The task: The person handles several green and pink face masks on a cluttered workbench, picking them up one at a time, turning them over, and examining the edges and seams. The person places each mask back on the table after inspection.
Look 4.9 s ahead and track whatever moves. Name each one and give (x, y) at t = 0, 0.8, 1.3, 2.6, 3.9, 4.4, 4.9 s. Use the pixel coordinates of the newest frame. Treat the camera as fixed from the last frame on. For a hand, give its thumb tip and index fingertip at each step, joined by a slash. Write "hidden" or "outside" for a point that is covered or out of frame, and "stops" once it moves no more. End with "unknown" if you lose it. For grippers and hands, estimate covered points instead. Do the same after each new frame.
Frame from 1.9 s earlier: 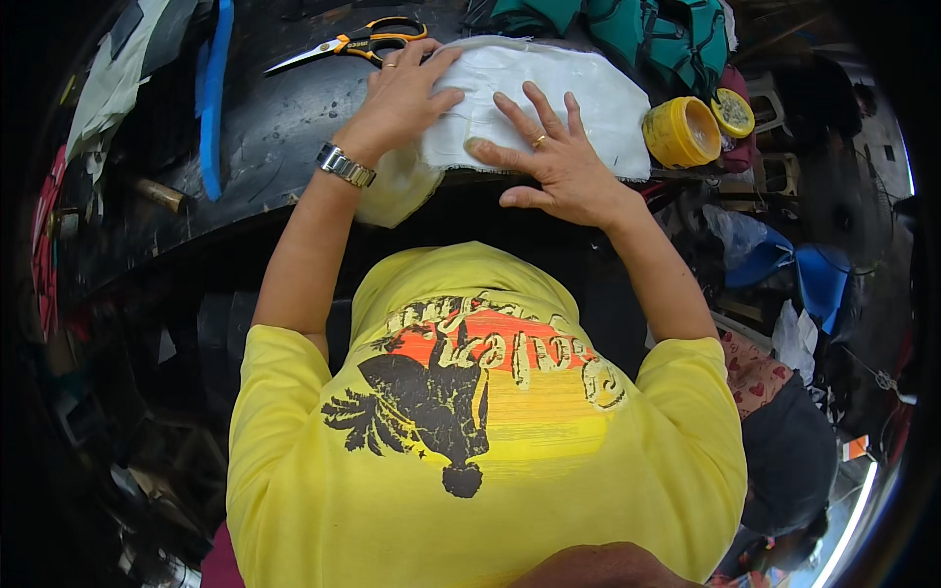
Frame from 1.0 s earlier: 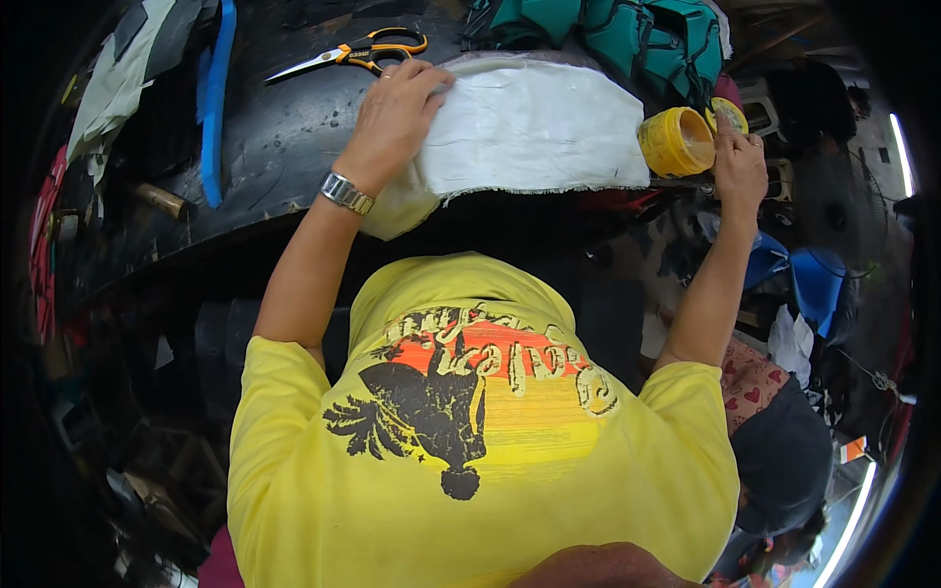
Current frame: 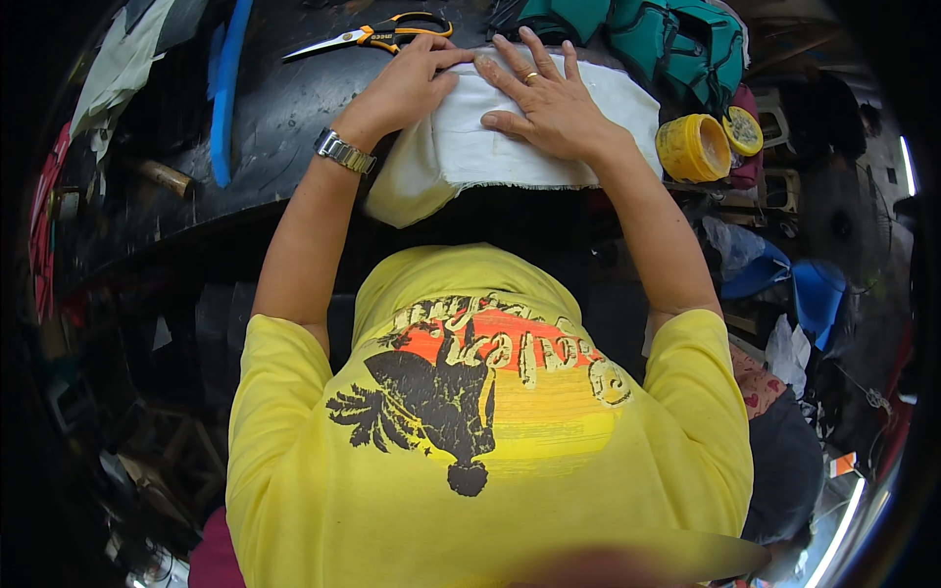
white fabric strip: (507, 129) (513, 106) (515, 105) (519, 107) (473, 108) (465, 115) (259, 99)
left hand: (451, 77)/(467, 52) (470, 47)/(475, 41) (469, 44)/(474, 39) (452, 46)/(459, 36) (389, 70)/(388, 42) (375, 108)/(364, 117) (175, 37)/(198, 35)
right hand: (481, 123)/(479, 61) (503, 179)/(483, 120) (552, 211)/(549, 148) (671, 193)/(673, 180) (678, 175)/(720, 164) (610, 141)/(664, 109) (580, 154)/(630, 110)

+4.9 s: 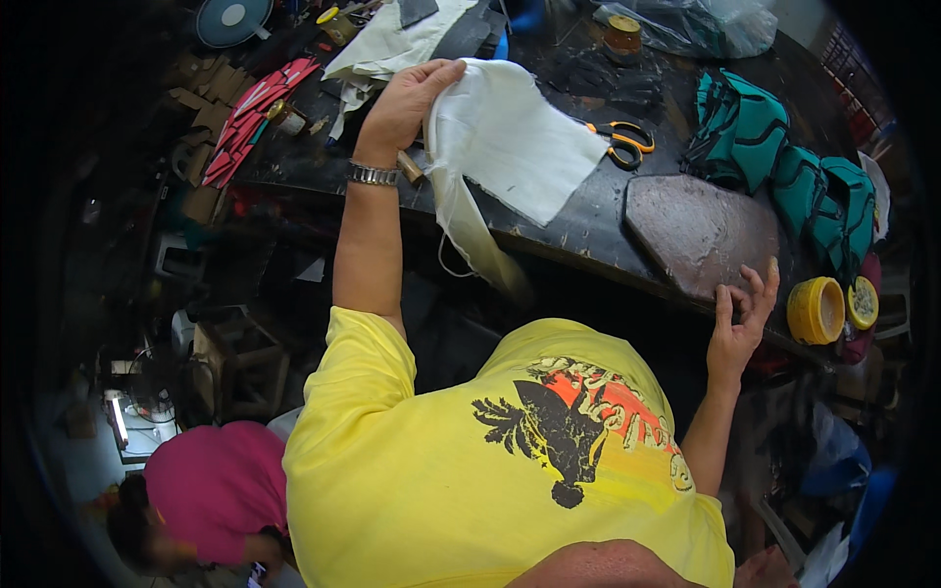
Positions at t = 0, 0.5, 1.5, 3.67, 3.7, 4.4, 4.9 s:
white fabric strip: (497, 144) (462, 101) (454, 84) stops
green mask with black trim: (750, 129) (750, 129) (750, 129) (751, 138) (751, 138) (748, 111) (691, 248)
left hand: (458, 63)/(473, 71) (448, 1)/(434, 8) (578, 208)/(583, 200) (747, 143)/(748, 128) (747, 145)/(749, 131) (736, 181)/(737, 143) (689, 254)/(703, 237)
right hand: (723, 290)/(770, 260) (718, 288)/(764, 253) (691, 278)/(747, 234) (764, 133)/(803, 113) (763, 133)/(804, 114) (768, 161)/(809, 131) (739, 219)/(755, 151)

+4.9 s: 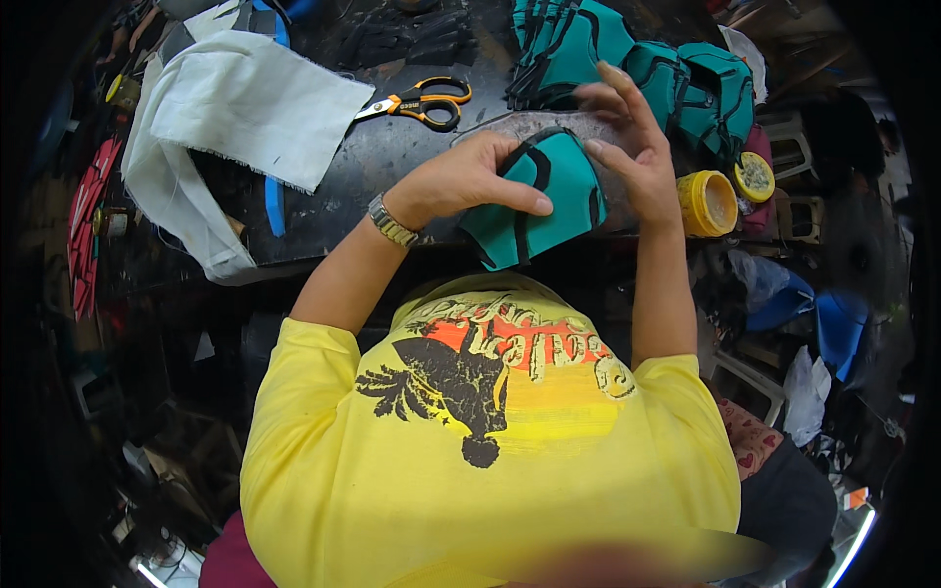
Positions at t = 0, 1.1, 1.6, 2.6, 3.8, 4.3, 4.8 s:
green mask with black trim: (541, 203) (522, 184) (514, 177) (510, 188) (504, 140) (503, 143) (486, 141)
left hand: (540, 211)/(552, 179) (506, 171)/(538, 149) (495, 168)/(533, 150) (495, 174)/(526, 156) (482, 120)/(538, 119) (490, 125)/(509, 114) (499, 159)/(509, 133)
right hand: (591, 150)/(597, 71) (610, 207)/(588, 170) (550, 245)/(541, 175) (625, 204)/(613, 125) (546, 198)/(548, 146) (524, 261)/(517, 211) (546, 176)/(571, 103)

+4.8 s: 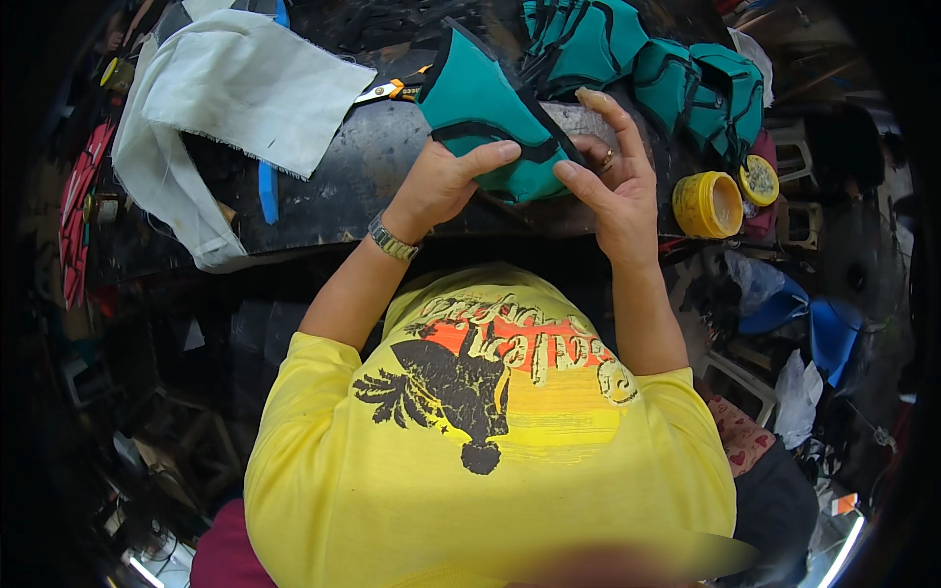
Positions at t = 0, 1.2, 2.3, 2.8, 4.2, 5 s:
green mask with black trim: (497, 129) (503, 127) (500, 138) (511, 140) (512, 145) (500, 131)
left hand: (507, 149)/(518, 123) (515, 142)/(513, 79) (453, 99)/(500, 85) (517, 172)/(519, 127) (515, 166)/(520, 131) (496, 143)/(517, 118)
right hand: (556, 169)/(585, 96) (584, 155)/(583, 132) (550, 176)/(592, 84) (566, 130)/(601, 76) (584, 142)/(561, 115) (515, 188)/(537, 127)

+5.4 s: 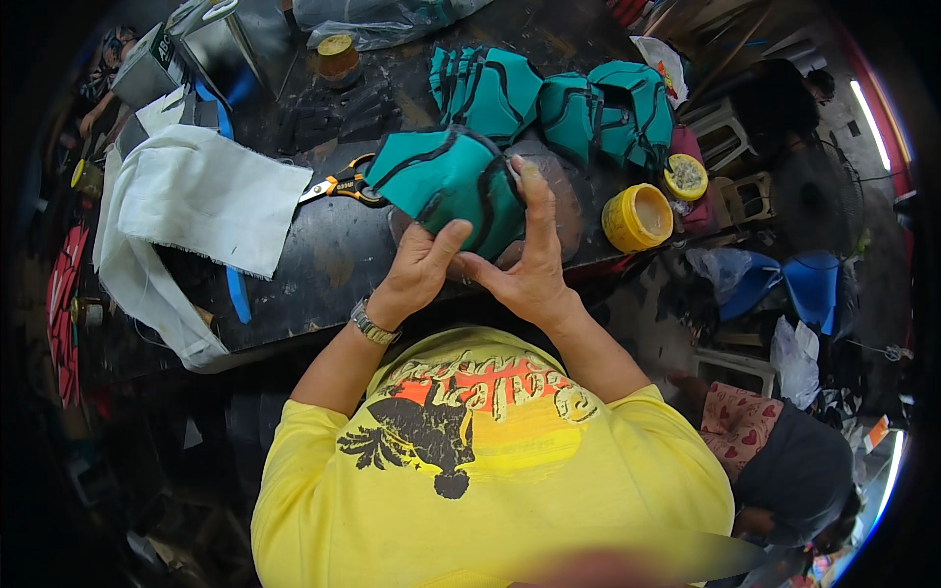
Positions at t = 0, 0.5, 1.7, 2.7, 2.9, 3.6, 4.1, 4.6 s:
green mask with black trim: (453, 184) (600, 58) (553, 7) (496, 52) stops
green mask with black trim: (503, 96) (503, 96) (503, 96) (516, 126) (494, 143) (474, 191) (448, 186) (448, 184)
left hand: (464, 225)/(479, 191) (500, 121)/(431, 91) (473, 128)/(416, 88) (462, 125)/(462, 104) (447, 139)/(445, 122) (449, 181)/(467, 171) (462, 200)/(457, 173) (454, 192)/(455, 170)
right hand: (457, 263)/(518, 163) (570, 88)/(654, 71) (538, 32)/outside (539, 71)/(523, 37) (536, 108)/(538, 66) (524, 186)/(549, 111) (491, 201)/(492, 180) (503, 192)/(505, 163)

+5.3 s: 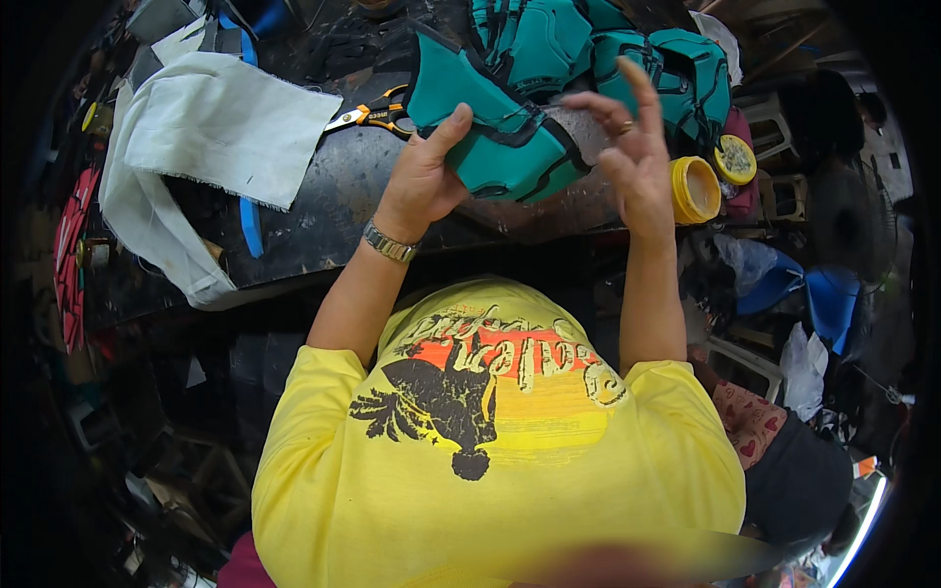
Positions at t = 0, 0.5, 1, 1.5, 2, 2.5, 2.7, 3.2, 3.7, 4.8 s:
green mask with black trim: (497, 129) (512, 144) (512, 160) (513, 169) (513, 166) (492, 158) (491, 146) (515, 161) (511, 126) (530, 138)
left hand: (453, 103)/(487, 95) (514, 178)/(513, 131) (518, 167)/(520, 139) (510, 158)/(516, 129) (507, 157)/(514, 130) (440, 132)/(506, 118) (423, 120)/(498, 111) (421, 123)/(486, 116) (516, 143)/(535, 112) (504, 131)/(536, 118)
right hand: (605, 155)/(601, 67) (556, 148)/(590, 80) (558, 144)/(580, 91) (614, 140)/(624, 99) (559, 166)/(555, 131) (526, 180)/(535, 132) (520, 215)/(522, 163) (703, 180)/(710, 182) (690, 194)/(693, 190) (603, 196)/(595, 153)

